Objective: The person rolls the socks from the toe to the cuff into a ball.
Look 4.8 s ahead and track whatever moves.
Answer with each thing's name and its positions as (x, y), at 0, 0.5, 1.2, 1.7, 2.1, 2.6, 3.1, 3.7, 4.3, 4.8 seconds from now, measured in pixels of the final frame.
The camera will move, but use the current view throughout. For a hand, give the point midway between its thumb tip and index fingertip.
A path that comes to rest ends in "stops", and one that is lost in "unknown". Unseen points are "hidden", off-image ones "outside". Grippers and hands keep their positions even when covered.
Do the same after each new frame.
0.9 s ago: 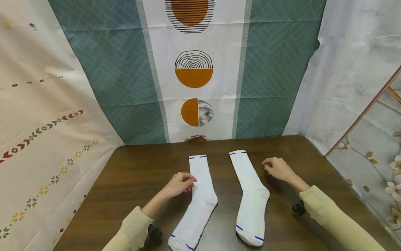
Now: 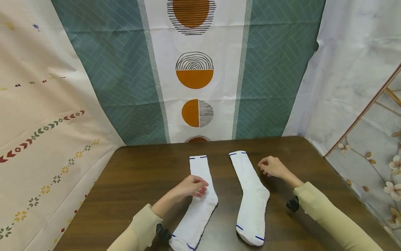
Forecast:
left hand: (205, 186) (212, 188) (224, 192) (232, 195) (237, 204) (241, 209) (241, 205) (242, 204) (240, 204) (238, 204)
right hand: (258, 167) (256, 165) (253, 166) (250, 167) (249, 169) (249, 170) (250, 165) (248, 160) (245, 158) (244, 157)

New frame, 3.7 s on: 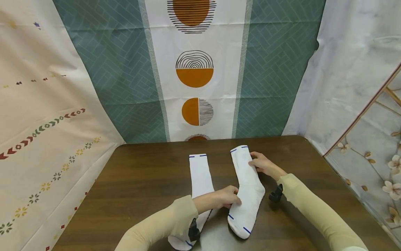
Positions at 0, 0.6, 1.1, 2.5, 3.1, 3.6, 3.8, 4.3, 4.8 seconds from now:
white sock with blue stripes: (249, 190) (247, 190) (245, 189) (235, 187) (230, 188) (227, 190) (225, 192) (222, 194) (214, 196)
left hand: (241, 202) (239, 202) (237, 203) (226, 206) (220, 207) (217, 207) (215, 209) (208, 215) (198, 218)
right hand: (247, 159) (245, 157) (243, 156) (235, 155) (231, 155) (227, 156) (226, 156) (223, 158) (216, 159)

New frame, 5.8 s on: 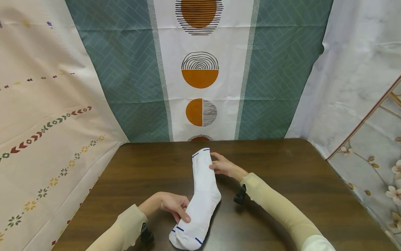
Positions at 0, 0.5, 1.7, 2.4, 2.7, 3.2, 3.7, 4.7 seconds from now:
left hand: (188, 223) (183, 224) (176, 224) (185, 222) (182, 229) (171, 243) (175, 242) (178, 234)
right hand: (207, 161) (207, 164) (207, 167) (202, 173) (199, 181) (191, 194) (189, 209) (185, 244)

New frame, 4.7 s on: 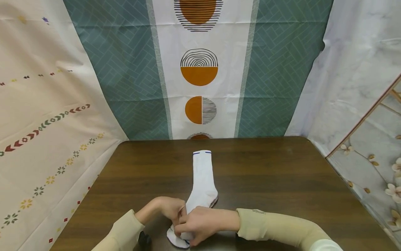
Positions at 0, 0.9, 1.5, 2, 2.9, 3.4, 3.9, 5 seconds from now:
left hand: (177, 232) (175, 234) (181, 231) (181, 228) (181, 217) (181, 222) (186, 220) (190, 214)
right hand: (184, 241) (181, 237) (187, 232) (185, 234) (184, 234) (188, 229) (194, 223) (194, 229)

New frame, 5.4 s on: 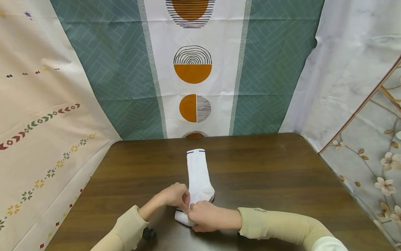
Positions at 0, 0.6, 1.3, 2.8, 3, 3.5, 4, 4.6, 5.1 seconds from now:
white sock with blue stripes: (200, 191) (200, 188) (198, 185) (198, 182) (198, 182) (198, 183) (199, 182) (197, 182) (196, 180)
white sock with blue stripes: (200, 193) (200, 190) (198, 187) (198, 184) (198, 184) (198, 184) (199, 184) (197, 183) (196, 182)
left hand: (185, 210) (187, 216) (190, 212) (191, 205) (193, 205) (196, 204) (195, 202) (194, 207) (197, 207)
right hand: (191, 224) (194, 217) (198, 209) (197, 206) (197, 207) (199, 208) (201, 207) (202, 205) (204, 201)

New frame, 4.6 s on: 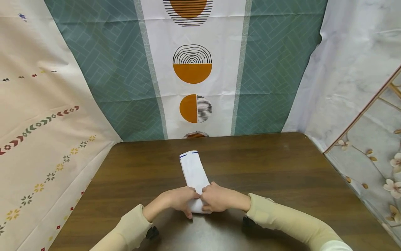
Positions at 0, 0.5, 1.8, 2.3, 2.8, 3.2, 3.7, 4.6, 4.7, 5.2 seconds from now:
left hand: (195, 210) (198, 210) (198, 202) (200, 196) (200, 197) (199, 200) (199, 198) stops
right hand: (203, 208) (204, 204) (205, 203) (203, 198) (205, 196) (205, 197) (204, 196) (205, 196) (206, 197) (209, 195)

